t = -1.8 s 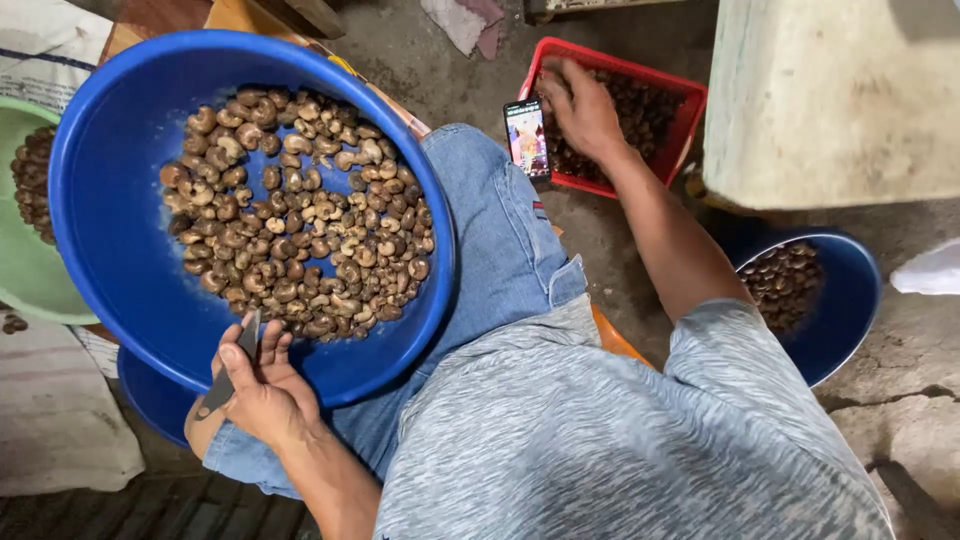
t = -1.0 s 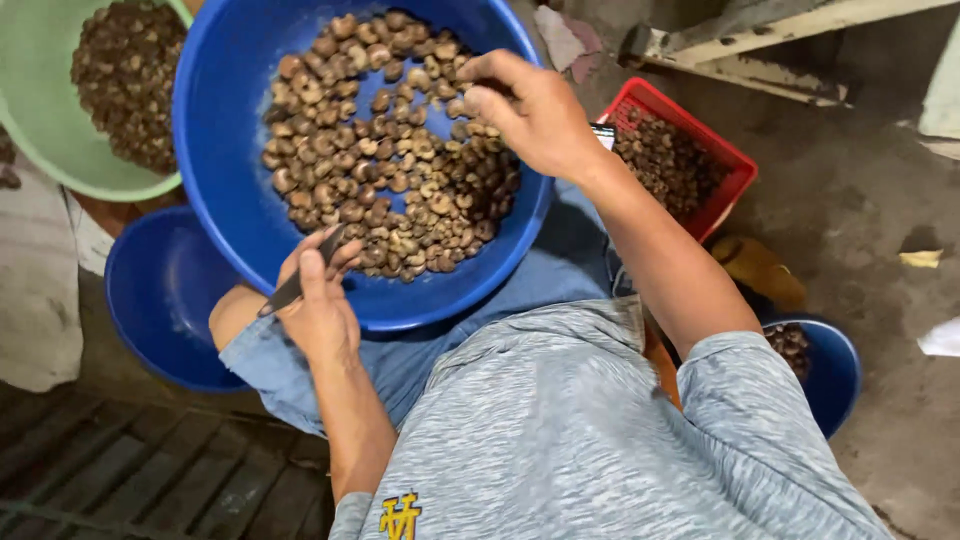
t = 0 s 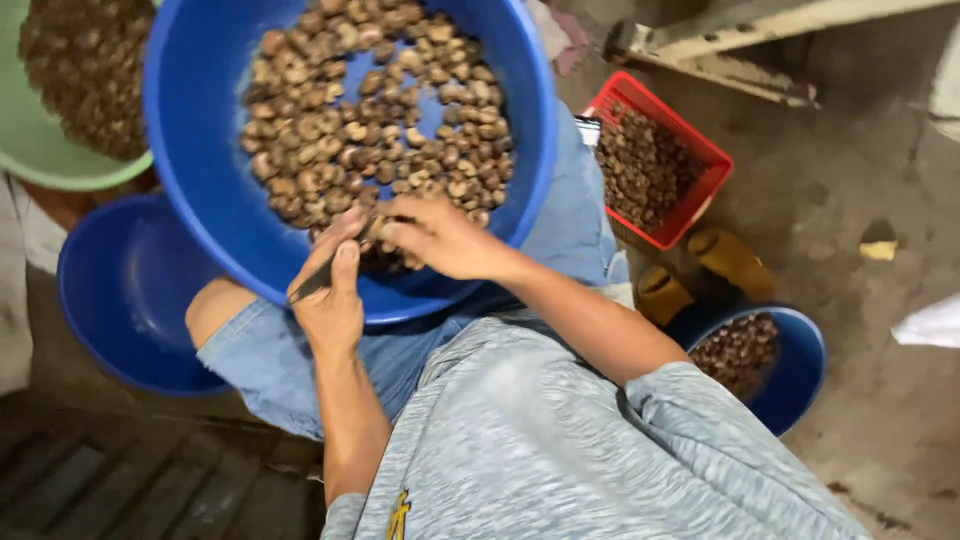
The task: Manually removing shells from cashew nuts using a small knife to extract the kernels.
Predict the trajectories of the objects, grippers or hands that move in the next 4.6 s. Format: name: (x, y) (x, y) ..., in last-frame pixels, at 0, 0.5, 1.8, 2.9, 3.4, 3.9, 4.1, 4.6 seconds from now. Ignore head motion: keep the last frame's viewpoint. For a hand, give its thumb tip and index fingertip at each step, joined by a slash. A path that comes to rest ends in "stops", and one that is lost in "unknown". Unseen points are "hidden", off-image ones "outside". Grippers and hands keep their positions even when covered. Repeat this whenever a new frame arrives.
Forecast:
small dark knife: (327, 270) (345, 258) (338, 258) (328, 260) (326, 256) (328, 257) stops
left hand: (353, 243)/(358, 228) (352, 245)/(361, 229) (353, 243)/(353, 224) (325, 247)/(337, 226) (327, 249)/(338, 228) (330, 246)/(342, 225) stops
right hand: (391, 228)/(385, 233) (397, 223)/(383, 215) (389, 219)/(383, 216) (392, 216)/(385, 214) (394, 217)/(386, 214) (391, 213)/(383, 210) stops

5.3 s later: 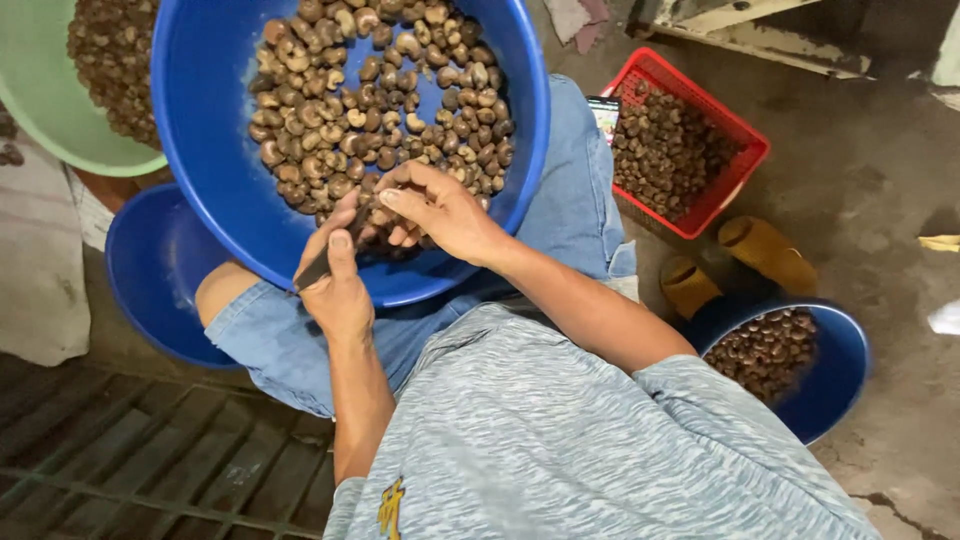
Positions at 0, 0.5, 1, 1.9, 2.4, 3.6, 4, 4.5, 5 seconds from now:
small dark knife: (333, 249) (338, 250) (332, 251) (325, 250) (327, 252) (312, 256) (316, 261) (320, 255) (326, 251)
brown cashew nut: (374, 197) (373, 203) (372, 204) (371, 208) (523, 155) hidden hidden hidden hidden
left hand: (338, 233)/(350, 213) (343, 233)/(356, 213) (341, 233)/(351, 212) (329, 238)/(340, 215) (332, 239)/(336, 221) (316, 240)/(324, 222) (321, 245)/(329, 229) (327, 238)/(335, 222) (335, 234)/(344, 219)
right hand: (391, 198)/(378, 190) (388, 204)/(378, 184) (385, 212)/(373, 186) (387, 214)/(379, 189) (536, 163)/(533, 140) (604, 121)/(598, 104) (468, 121)/(461, 106) (468, 131)/(471, 121) (468, 150)/(472, 141)

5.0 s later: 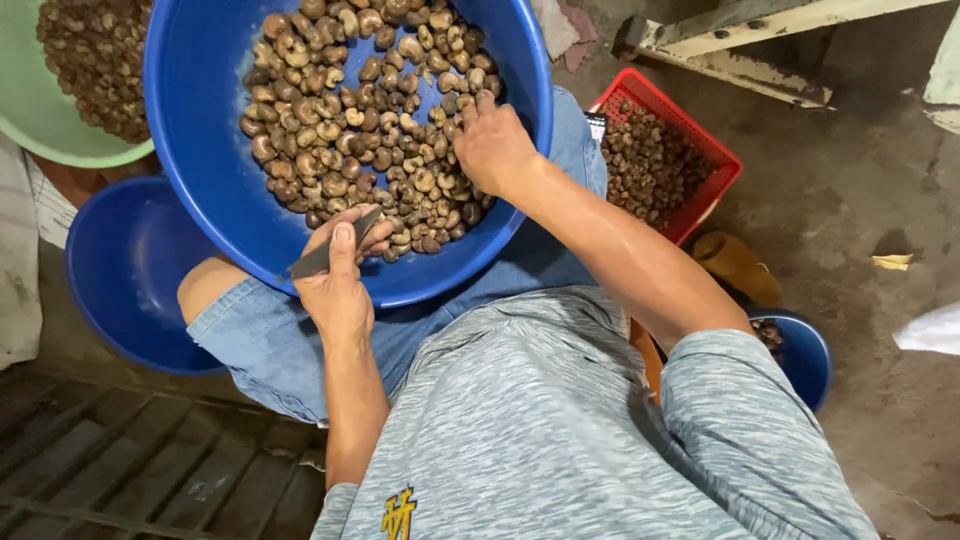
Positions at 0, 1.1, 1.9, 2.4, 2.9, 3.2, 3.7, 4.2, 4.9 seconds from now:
right hand: (474, 151)/(479, 142) (413, 208)/(403, 177) (395, 206)/(386, 182) (395, 209)/(384, 192) (396, 210)/(384, 193) (394, 212)/(383, 190) (395, 216)/(380, 185) (397, 209)/(377, 185) (398, 203)/(378, 189)

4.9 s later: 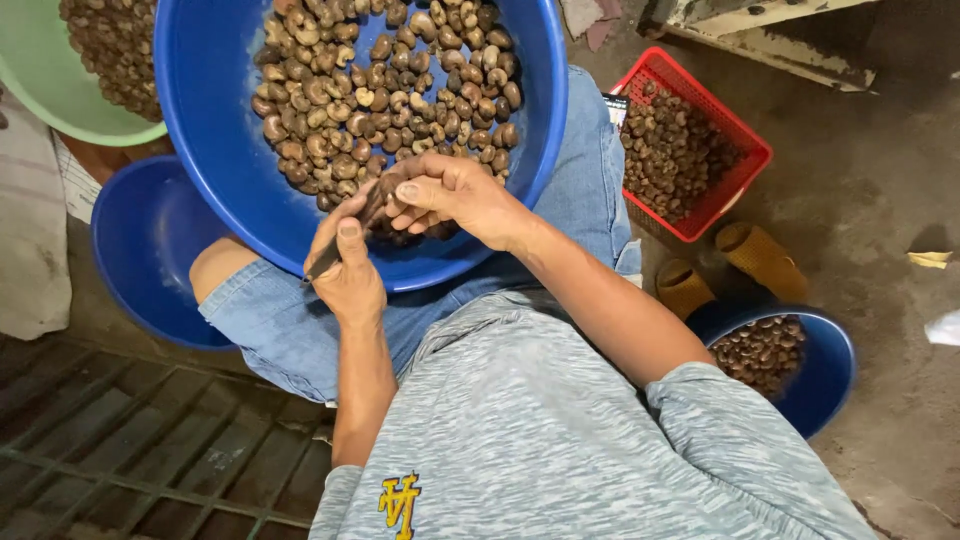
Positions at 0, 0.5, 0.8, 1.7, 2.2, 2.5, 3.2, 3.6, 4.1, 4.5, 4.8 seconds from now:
small dark knife: (345, 235) (345, 243) (344, 242) (348, 234) (346, 244) (343, 241) (346, 240) (329, 233) (338, 225) (338, 204) (319, 211)
brown cashew nut: (393, 187) (397, 192) (395, 193) (396, 192) (396, 198) (397, 200) (403, 197) (573, 153) hidden hidden hidden
left hand: (345, 220)/(362, 197) (366, 218)/(381, 200) (360, 216)/(377, 200) (349, 221)/(371, 202) (358, 223)/(377, 205) (347, 223)/(367, 202) (355, 221)/(371, 205) (332, 225)/(335, 210) (353, 214)/(354, 192) (355, 190)/(358, 169) (338, 191)/(339, 177)
right hand: (407, 190)/(389, 175) (404, 206)/(396, 170) (402, 210)/(395, 171) (405, 197)/(393, 175) (407, 203)/(393, 176) (407, 206)/(394, 179) (408, 207)/(395, 178) (579, 156)/(584, 132) (765, 350)/(774, 355) (747, 300)/(769, 301) (636, 155)/(640, 125)

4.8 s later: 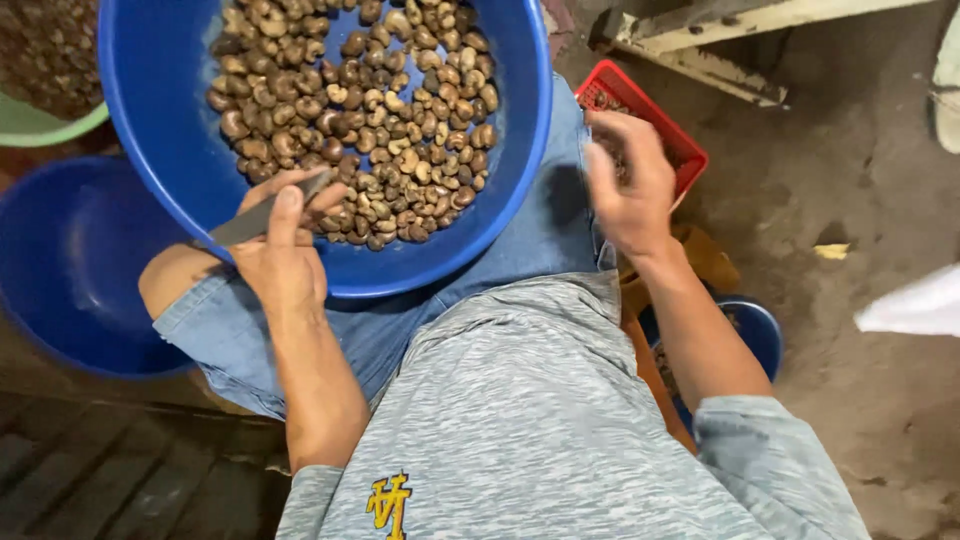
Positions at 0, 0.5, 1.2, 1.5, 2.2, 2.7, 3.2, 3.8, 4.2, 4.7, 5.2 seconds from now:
small dark knife: (270, 212) (274, 216) (294, 231) (309, 235) stops
left hand: (290, 190)/(290, 176) (304, 197)/(302, 180) (323, 202)/(335, 188) (344, 210)/(357, 194) (339, 203)/(351, 185) (338, 205)/(350, 187) (331, 207)/(340, 189) stops
right hand: (586, 148)/(589, 119) (439, 109)/(432, 100) (379, 193)/(368, 158) (379, 201)/(365, 159) (379, 200)/(364, 159) (374, 200)/(363, 161) (375, 196)/(370, 156) (377, 194)/(368, 157) stops

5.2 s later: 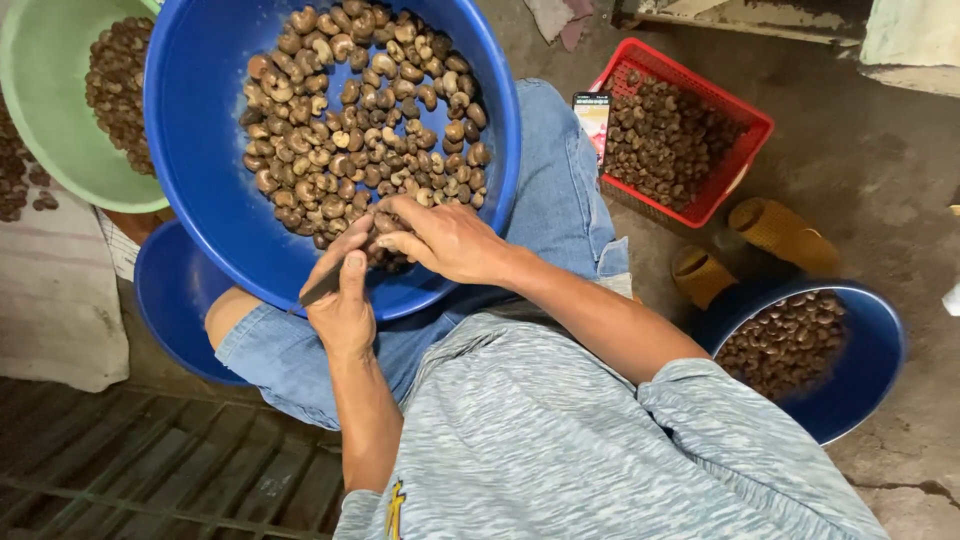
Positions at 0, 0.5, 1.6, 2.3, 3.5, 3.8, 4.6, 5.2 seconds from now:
left hand: (355, 253)/(363, 234) (355, 254)/(362, 237) (346, 254)/(353, 236) (352, 254)/(356, 237) (343, 256)/(349, 237) (343, 256)/(349, 239) (339, 256)/(343, 238) (350, 253)/(356, 239)

